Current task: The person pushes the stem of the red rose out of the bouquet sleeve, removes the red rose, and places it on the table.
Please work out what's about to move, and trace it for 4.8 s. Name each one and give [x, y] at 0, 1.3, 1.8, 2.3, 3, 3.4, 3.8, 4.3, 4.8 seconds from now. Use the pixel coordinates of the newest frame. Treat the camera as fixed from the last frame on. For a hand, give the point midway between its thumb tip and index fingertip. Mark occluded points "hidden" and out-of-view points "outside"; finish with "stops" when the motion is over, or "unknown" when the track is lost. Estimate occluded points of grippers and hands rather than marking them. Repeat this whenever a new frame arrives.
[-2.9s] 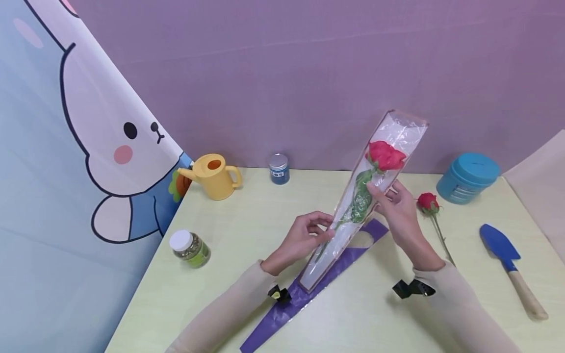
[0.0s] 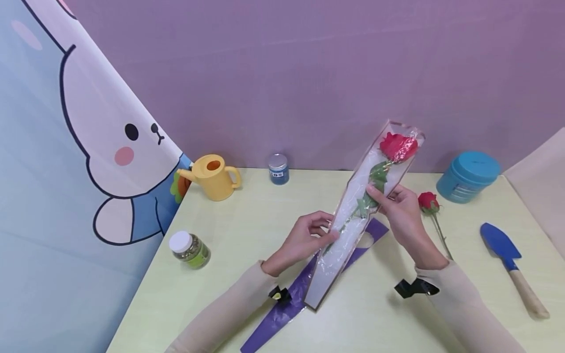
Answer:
large red rose with leafy stem: [373, 186] [374, 192] [370, 190] [364, 184] [367, 182] [376, 175] [387, 169] [377, 175] [371, 180]
white bouquet sleeve with gold trim: [360, 211] [359, 217] [355, 220] [348, 222] [349, 221] [354, 218] [355, 213] [351, 227] [348, 233]
right hand: [369, 185] [383, 173] [370, 182] [355, 191] [359, 190] [370, 178] [380, 171] [371, 180] [372, 176]

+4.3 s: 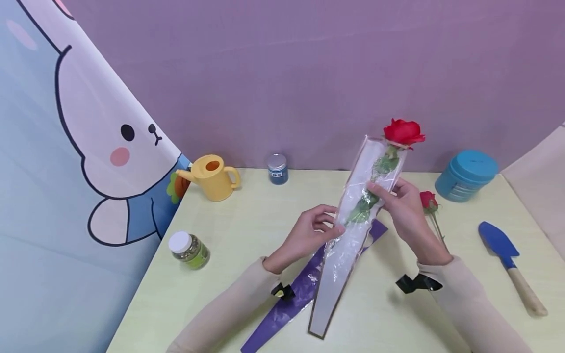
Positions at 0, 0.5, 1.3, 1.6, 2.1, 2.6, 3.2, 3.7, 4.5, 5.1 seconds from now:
large red rose with leafy stem: [378, 176] [371, 180] [372, 186] [370, 186] [362, 183] [375, 177] [391, 170] [382, 174] [383, 183] [415, 165]
white bouquet sleeve with gold trim: [351, 227] [349, 233] [347, 240] [342, 245] [339, 248] [342, 246] [342, 241] [338, 245] [331, 250] [317, 253]
left hand: [341, 223] [340, 226] [339, 230] [339, 229] [338, 225] [338, 230] [337, 231] [336, 225] [331, 230] [318, 232]
right hand: [371, 180] [372, 176] [382, 170] [373, 175] [358, 184] [366, 179] [382, 168] [376, 172] [393, 165] [430, 149]

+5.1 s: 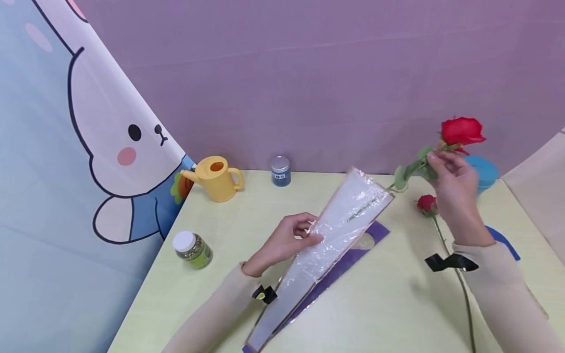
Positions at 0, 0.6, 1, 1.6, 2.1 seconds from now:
large red rose with leafy stem: [417, 168] [477, 152] [500, 154] [453, 199] [422, 226]
white bouquet sleeve with gold trim: [320, 253] [298, 243] [283, 237] [277, 241] [274, 247]
left hand: [321, 233] [299, 227] [285, 218] [283, 220] [284, 223]
right hand: [431, 153] [501, 133] [530, 132] [460, 181] [422, 207]

